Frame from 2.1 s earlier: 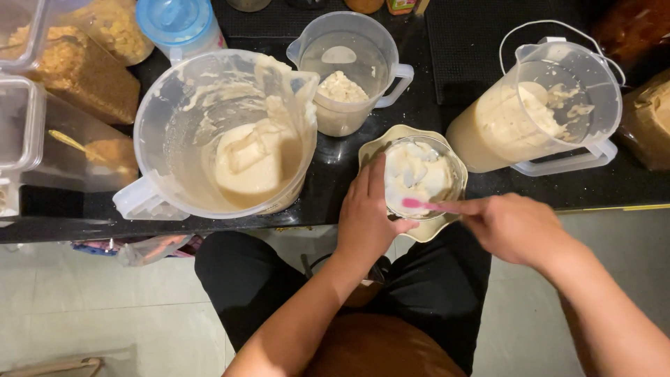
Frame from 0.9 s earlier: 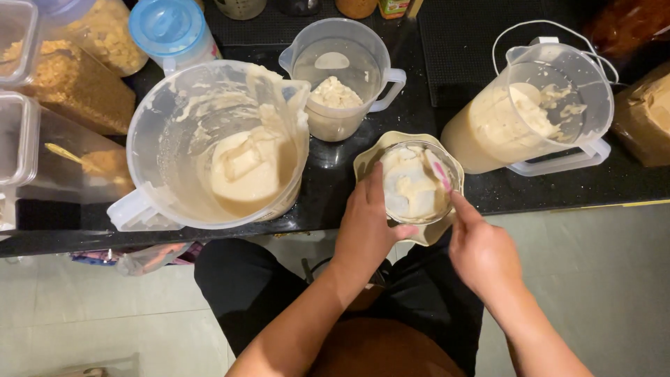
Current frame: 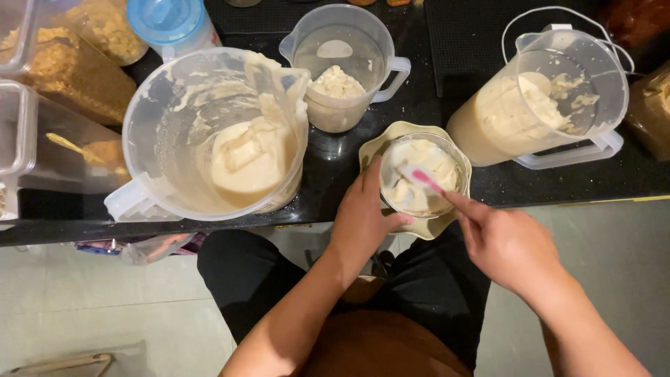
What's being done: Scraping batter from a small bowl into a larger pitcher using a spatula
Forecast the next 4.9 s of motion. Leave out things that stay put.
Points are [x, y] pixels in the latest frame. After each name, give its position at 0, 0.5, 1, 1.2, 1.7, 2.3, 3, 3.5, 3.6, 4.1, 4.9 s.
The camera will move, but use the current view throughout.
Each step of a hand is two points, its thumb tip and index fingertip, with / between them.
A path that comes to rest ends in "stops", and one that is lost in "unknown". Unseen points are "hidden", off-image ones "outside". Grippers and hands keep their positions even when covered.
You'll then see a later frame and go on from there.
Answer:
pink silicone spatula: [440, 191] [423, 215] [452, 204] [457, 189] [453, 174] [440, 210] [443, 209] [445, 209] [439, 182] [436, 202] [469, 198]
right hand: [462, 220]/[447, 192] [444, 244]/[427, 214] [462, 240]/[455, 215] [476, 220]/[464, 191] [471, 184]/[492, 188] [448, 210]/[444, 223] [462, 230]/[441, 209] [463, 235]/[444, 205] [456, 211]/[446, 185] [458, 228]/[440, 204] [487, 220]/[472, 201]

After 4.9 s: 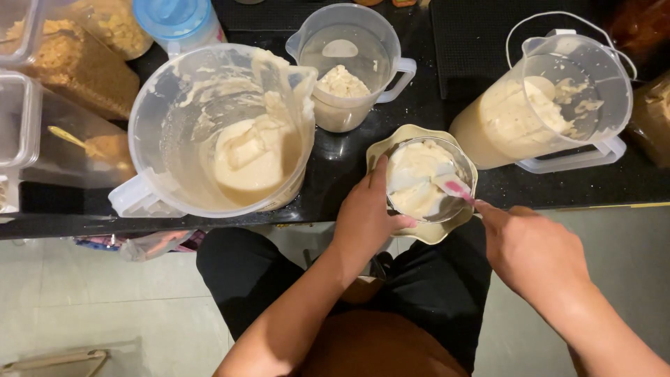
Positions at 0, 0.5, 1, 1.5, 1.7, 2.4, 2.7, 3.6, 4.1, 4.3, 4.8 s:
pink silicone spatula: [471, 200] [446, 181] [458, 181] [445, 208] [427, 190] [459, 204] [460, 163] [473, 221] [494, 215] [548, 255] [517, 250]
left hand: [414, 228]/[386, 154] [415, 227]/[383, 158] [416, 226]/[383, 157] [417, 225]/[385, 154] [414, 224]/[385, 155] [413, 225]/[384, 156] [414, 225]/[385, 157] [413, 223]/[381, 158] [412, 225]/[383, 160] [430, 228]/[411, 157] [452, 229]/[453, 131]
right hand: [488, 222]/[474, 203] [469, 213]/[449, 181] [475, 211]/[457, 183] [462, 227]/[448, 209] [454, 222]/[436, 196] [501, 209]/[460, 205] [520, 180]/[465, 157] [520, 255]/[484, 229] [522, 233]/[502, 224] [581, 282]/[552, 266] [533, 278]/[517, 261]

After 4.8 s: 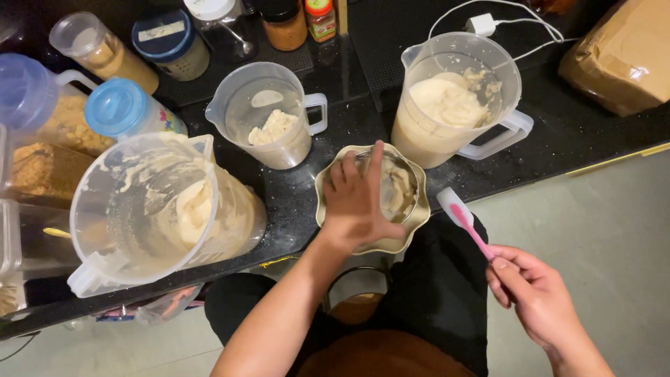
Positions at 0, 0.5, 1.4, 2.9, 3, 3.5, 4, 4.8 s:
pink silicone spatula: [476, 238] [442, 232] [384, 216] [378, 226] [371, 231] [390, 202] [403, 208] [514, 139]
round metal sieve: [379, 191] [363, 170] [353, 188] [333, 165] [333, 165] [344, 182] [349, 186] [352, 189]
left hand: [405, 233]/[378, 143] [376, 190]/[337, 129] [331, 201]/[353, 153] [305, 179]/[340, 166] [307, 179]/[336, 146] [316, 195]/[343, 171] [320, 201]/[352, 164] [348, 206]/[332, 159]
right hand: [497, 262]/[480, 249] [452, 255]/[445, 250] [383, 235]/[366, 232] [377, 246]/[363, 249] [373, 253]/[357, 258] [392, 222]/[377, 223] [401, 231]/[389, 235] [520, 166]/[512, 155]

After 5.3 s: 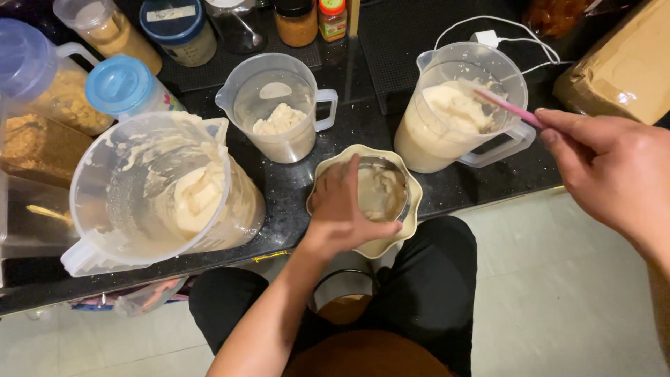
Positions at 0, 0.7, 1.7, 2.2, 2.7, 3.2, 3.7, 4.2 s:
pink silicone spatula: [513, 109] [426, 203] [400, 203] [401, 193] [382, 212] [397, 218] [388, 219] [405, 211]
left hand: [400, 228]/[355, 152] [368, 236]/[340, 158] [378, 248]/[338, 169] [378, 246]/[340, 168] [375, 240]/[338, 165] [380, 241]/[336, 166] stops
right hand: [547, 133]/[542, 107] [454, 226]/[437, 205] [391, 214]/[385, 210] [397, 197]/[392, 194] [376, 228]/[367, 219] [387, 222]/[379, 223] [379, 229]/[370, 224] [395, 219]/[387, 215]

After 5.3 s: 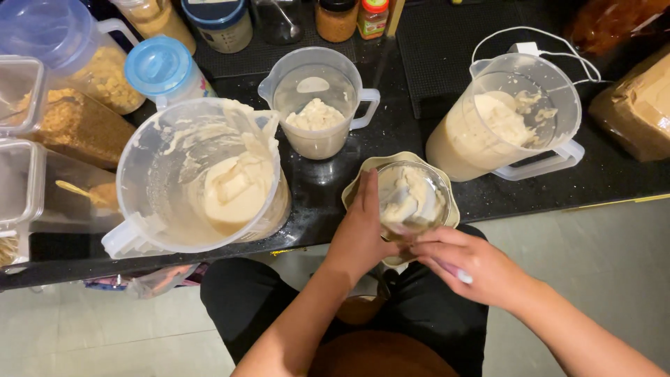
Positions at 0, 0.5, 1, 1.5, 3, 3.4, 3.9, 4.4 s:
pink silicone spatula: [431, 253] [426, 233] [422, 240] [422, 240] [458, 212] [423, 241] [428, 219] [446, 225]
left hand: [407, 247]/[373, 172] [407, 251]/[371, 171] [405, 252]/[369, 172] [405, 250]/[369, 166] [396, 254]/[373, 168] stops
right hand: [423, 263]/[410, 255] [420, 251]/[410, 237] unknown

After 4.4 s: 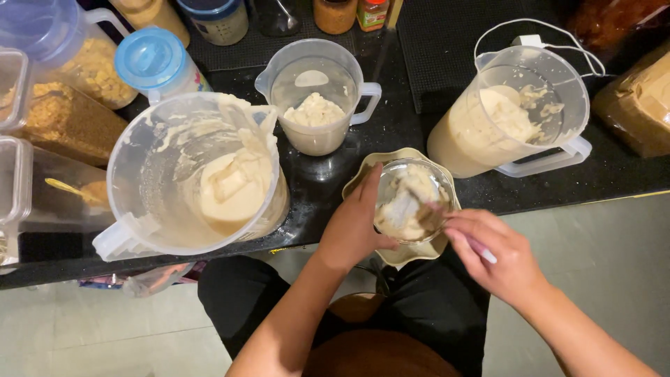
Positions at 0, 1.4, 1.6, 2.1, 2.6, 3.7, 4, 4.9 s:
pink silicone spatula: [448, 223] [420, 222] [402, 238] [419, 249] [413, 223] [421, 226] [421, 248] [450, 211]
right hand: [445, 238]/[439, 229] [412, 244]/[403, 234] [400, 248]/[390, 238] [417, 262]/[411, 249] [419, 246]/[410, 229] [429, 236]/[421, 232] [422, 256]/[414, 245] [451, 232]/[443, 226]

